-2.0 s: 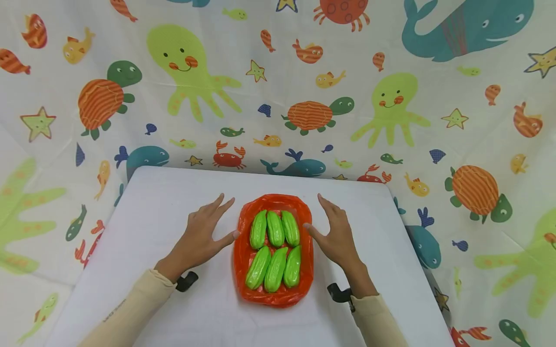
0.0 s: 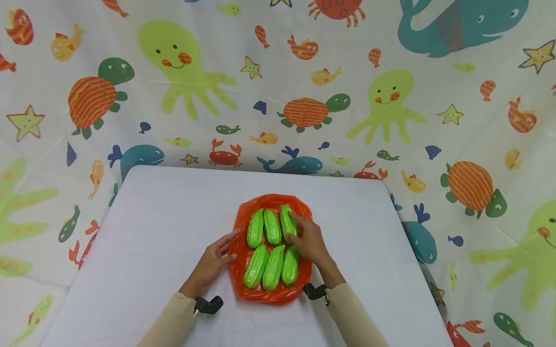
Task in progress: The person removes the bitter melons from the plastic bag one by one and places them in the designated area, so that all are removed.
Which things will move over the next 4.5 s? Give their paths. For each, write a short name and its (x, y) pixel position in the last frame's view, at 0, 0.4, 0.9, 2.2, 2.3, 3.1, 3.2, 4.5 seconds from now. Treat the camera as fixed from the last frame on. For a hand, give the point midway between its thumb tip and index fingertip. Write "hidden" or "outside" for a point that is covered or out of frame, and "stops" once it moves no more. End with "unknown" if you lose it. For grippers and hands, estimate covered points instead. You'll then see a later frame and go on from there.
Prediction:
green bitter melon: (288, 223) (295, 217) (316, 213) (328, 223) stops
right hand: (282, 224) (290, 220) (310, 214) (326, 223) (325, 222) (305, 217) (298, 219) (262, 227)

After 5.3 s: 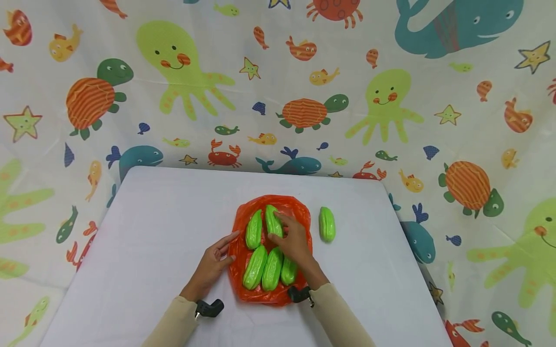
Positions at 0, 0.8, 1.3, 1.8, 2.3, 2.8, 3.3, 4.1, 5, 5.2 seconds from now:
green bitter melon: (274, 223) (294, 210) (312, 208) (328, 210) (341, 212) (349, 216) (348, 221) stops
right hand: (266, 223) (288, 212) (306, 210) (322, 211) (337, 214) (345, 216) (345, 222) (347, 214) (296, 248) (288, 256)

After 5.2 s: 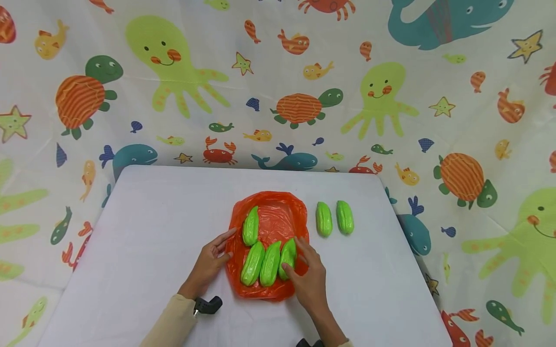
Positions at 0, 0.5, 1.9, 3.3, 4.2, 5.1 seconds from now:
green bitter melon: (288, 259) (287, 258) (313, 232) (367, 212) (363, 214) (363, 215)
right hand: (284, 252) (278, 261) (307, 239) (364, 216) (363, 219) (330, 213)

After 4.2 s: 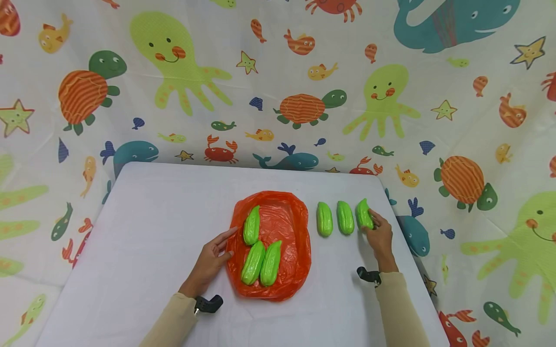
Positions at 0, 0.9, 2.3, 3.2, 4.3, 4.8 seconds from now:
green bitter melon: (270, 263) (270, 263) (276, 260) (318, 234) (330, 258) (330, 259)
right hand: (363, 220) (332, 213) (265, 259) (311, 235) (322, 259) (322, 251)

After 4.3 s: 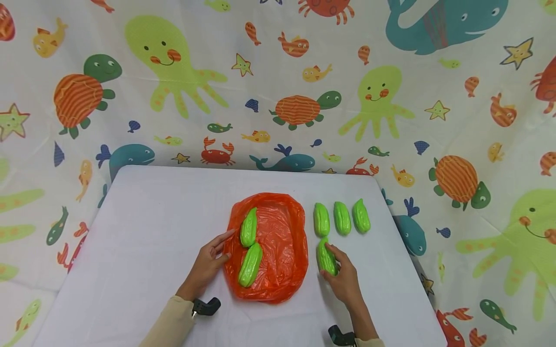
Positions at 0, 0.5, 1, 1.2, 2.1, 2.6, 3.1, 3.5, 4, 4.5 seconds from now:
green bitter melon: (250, 264) (250, 264) (250, 264) (250, 264) (252, 263) (258, 261) (270, 252) (290, 244) (318, 242) (343, 244)
right hand: (319, 259) (318, 252) (292, 251) (274, 256) (243, 263) (249, 262) (263, 254) (284, 247) (313, 244) (339, 245)

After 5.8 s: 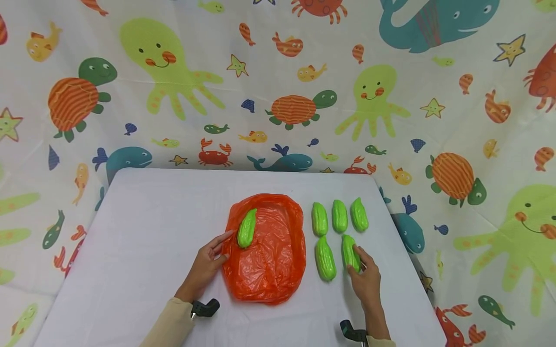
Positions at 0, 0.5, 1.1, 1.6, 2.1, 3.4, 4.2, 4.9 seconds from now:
green bitter melon: (247, 227) (247, 227) (247, 227) (247, 227) (247, 227) (252, 226) (292, 224) (318, 222)
right hand: (348, 257) (345, 246) (314, 232) (285, 229) (258, 227) (243, 225) (284, 223) (312, 221)

